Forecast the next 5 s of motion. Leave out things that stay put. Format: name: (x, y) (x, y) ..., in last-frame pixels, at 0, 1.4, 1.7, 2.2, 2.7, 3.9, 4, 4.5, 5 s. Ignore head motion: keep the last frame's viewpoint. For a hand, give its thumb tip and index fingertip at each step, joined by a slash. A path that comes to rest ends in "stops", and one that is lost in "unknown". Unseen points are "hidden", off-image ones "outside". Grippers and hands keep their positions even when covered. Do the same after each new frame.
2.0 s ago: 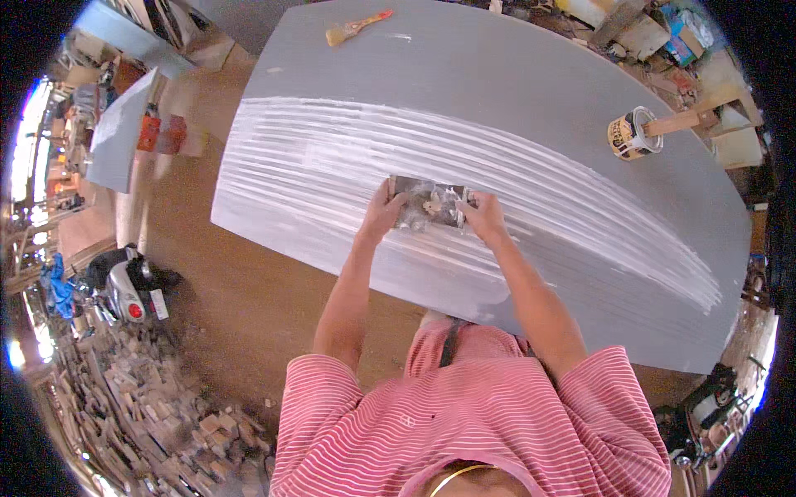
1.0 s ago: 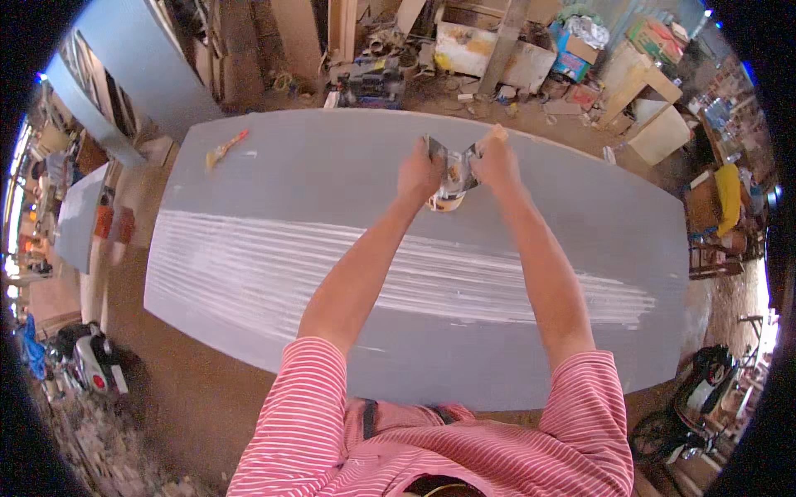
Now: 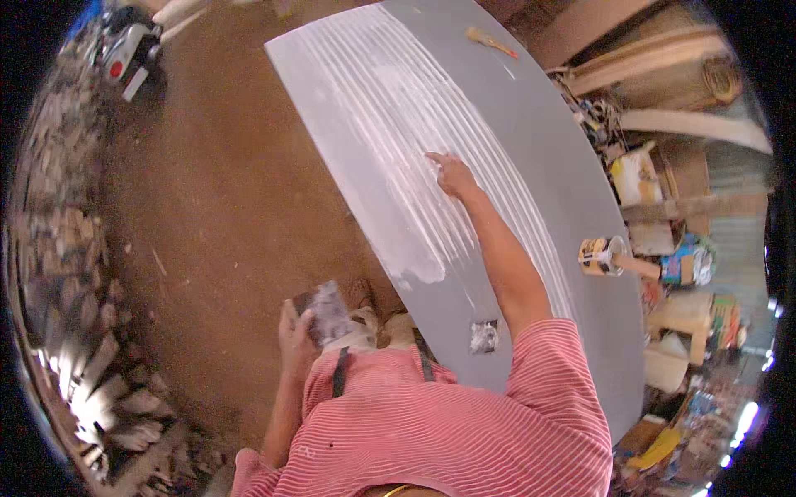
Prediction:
wide metal scraper with wooden grip: (322, 313) (348, 394) (349, 397) (336, 376) (327, 361) (352, 373) (359, 365) (343, 259) (358, 224)
left hand: (312, 314)/(309, 299) (335, 399)/(324, 387) (337, 400)/(328, 387) (323, 378)/(315, 368) (316, 363)/(305, 352) (336, 371)/(330, 360) (348, 362)/(344, 350) (336, 253)/(324, 233) (350, 212)/(344, 201)
right hand: (442, 171)/(428, 155) (480, 216)/(462, 202) (487, 240)/(469, 225) (466, 198)/(451, 186) (463, 204)/(448, 186) (499, 265)/(498, 256) (505, 270)/(503, 263) (633, 254)/(634, 258) (516, 327)/(533, 314)

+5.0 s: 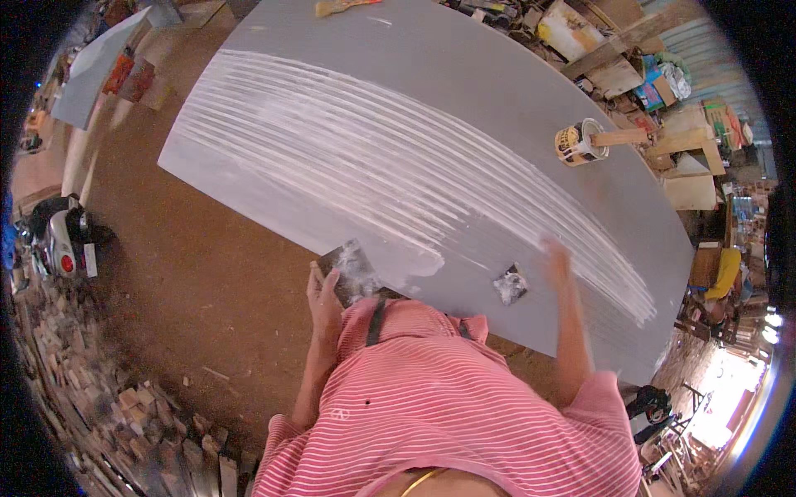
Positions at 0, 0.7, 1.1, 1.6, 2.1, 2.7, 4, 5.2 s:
wide metal scraper with wooden grip: (348, 272) (341, 289) (332, 333) (351, 339) (353, 338) (354, 348) (346, 340) (354, 344)
left hand: (335, 271)/(324, 259) (325, 288)/(317, 277) (319, 336)/(314, 330) (337, 345)/(331, 337) (340, 349)/(331, 342) (343, 355)/(337, 348) (336, 347)/(329, 339) (342, 350)/(339, 344)
right hand: (537, 257)/(546, 237) (427, 206)/(411, 194) (424, 204)/(402, 197) (430, 195)/(404, 184) (455, 201)/(429, 190) (473, 219)/(450, 209) (496, 128)/(494, 119) (405, 173)/(381, 160)

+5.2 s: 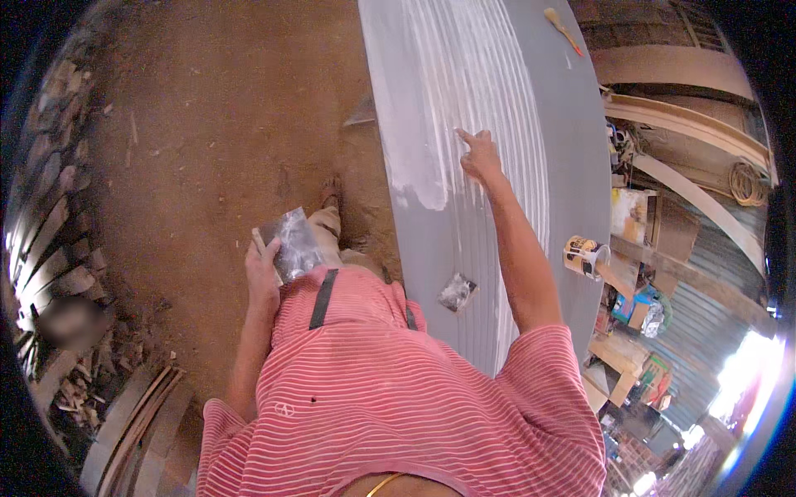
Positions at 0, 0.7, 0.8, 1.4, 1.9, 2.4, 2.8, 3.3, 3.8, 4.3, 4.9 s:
wide metal scraper with wooden grip: (290, 245) (294, 246) (295, 247) (293, 246) (313, 250) (301, 251) (290, 252) stops
left hand: (275, 239)/(274, 231) (278, 240)/(276, 227) (278, 242)/(276, 229) (277, 242)/(275, 228) (300, 241)/(300, 229) (294, 247)/(282, 224) (276, 248)/(269, 236) (270, 246)/(267, 236) (278, 247)/(275, 234) stops
right hand: (465, 156)/(459, 129) (469, 195)/(462, 165) (470, 197)/(463, 168) (493, 224)/(503, 207) (603, 266)/(607, 270) (470, 158)/(463, 140) (448, 111)/(438, 82) (455, 104)/(442, 77) (459, 124)/(450, 101) (457, 148)/(447, 121) (453, 172)/(448, 146)

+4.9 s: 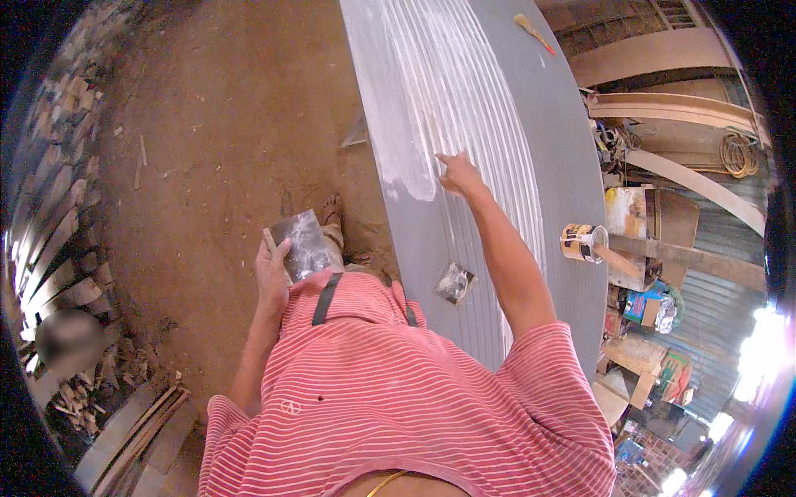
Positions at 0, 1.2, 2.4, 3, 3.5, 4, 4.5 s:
wide metal scraper with wooden grip: (300, 245) (293, 240) (285, 233) stops
left hand: (287, 239)/(284, 228) (277, 236)/(273, 231) (272, 228)/(266, 224) (272, 228)/(263, 224) (270, 226)/(268, 220) (273, 221)/(270, 217) (270, 227)/(268, 224)
right hand: (446, 176)/(439, 154) (449, 119)/(435, 100) (439, 127)/(429, 103) (453, 143)/(436, 120) (454, 172)/(446, 154) (436, 103)/(429, 90) (435, 120)/(429, 106)

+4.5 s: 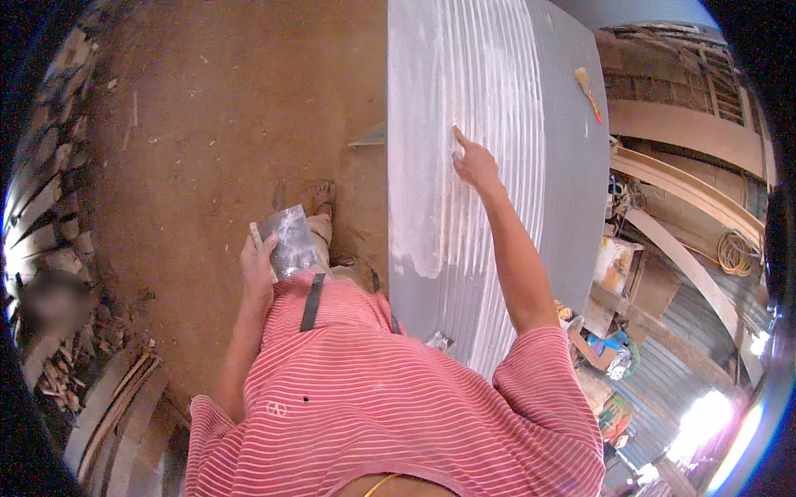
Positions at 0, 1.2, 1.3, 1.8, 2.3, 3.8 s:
wide metal scraper with wooden grip: (286, 242) (287, 237) (289, 236) (288, 242) (291, 243) (427, 300)
left hand: (274, 236)/(272, 228) (274, 232)/(274, 224) (280, 233)/(266, 214) (274, 235)/(273, 226) (278, 241)/(276, 231) (432, 288)/(438, 281)
right hand: (459, 155)/(457, 137) (460, 190)/(455, 168) (458, 198)/(452, 175) (464, 219)/(458, 196) (454, 237)/(454, 214) (404, 313)/(400, 305)

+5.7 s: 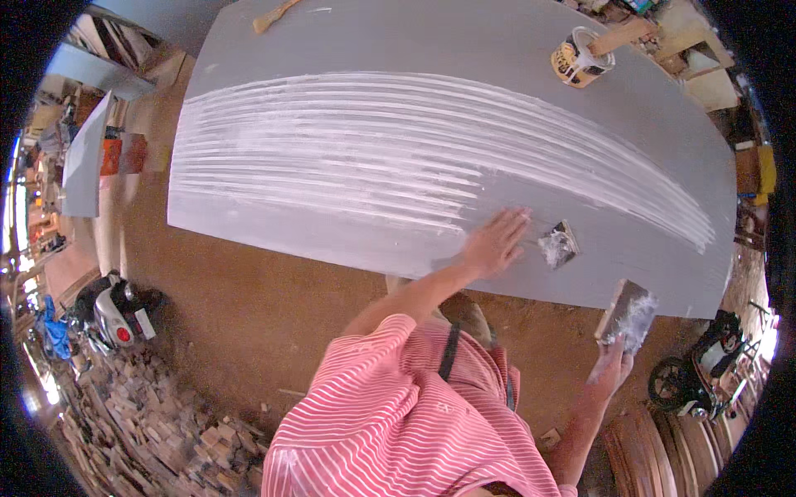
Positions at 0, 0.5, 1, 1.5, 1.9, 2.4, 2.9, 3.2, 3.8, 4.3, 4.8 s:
wide metal scraper with wooden grip: (627, 317) (594, 277) (489, 166) (473, 129) (468, 136) (483, 136) (448, 130) (442, 102) (511, 181) (443, 145) (405, 136)
left hand: (522, 248)/(530, 216) (418, 204)/(400, 175) (282, 167)/(274, 148) (460, 213)/(468, 178) (354, 160)/(352, 132) (373, 144)/(363, 114) (186, 134)/(174, 129) (348, 139)/(335, 111) (294, 96)/(287, 78) (197, 156)/(190, 150) (190, 207)/(177, 196)
right hand: (624, 336)/(619, 331) (596, 295)/(591, 290) (497, 187)/(498, 186) (468, 159)/(474, 157) (466, 166)/(473, 158) (474, 163)/(485, 166) (442, 144)/(459, 145) (437, 121)/(457, 128) (491, 219)/(507, 199) (437, 162)/(459, 158) (405, 160)/(426, 149)

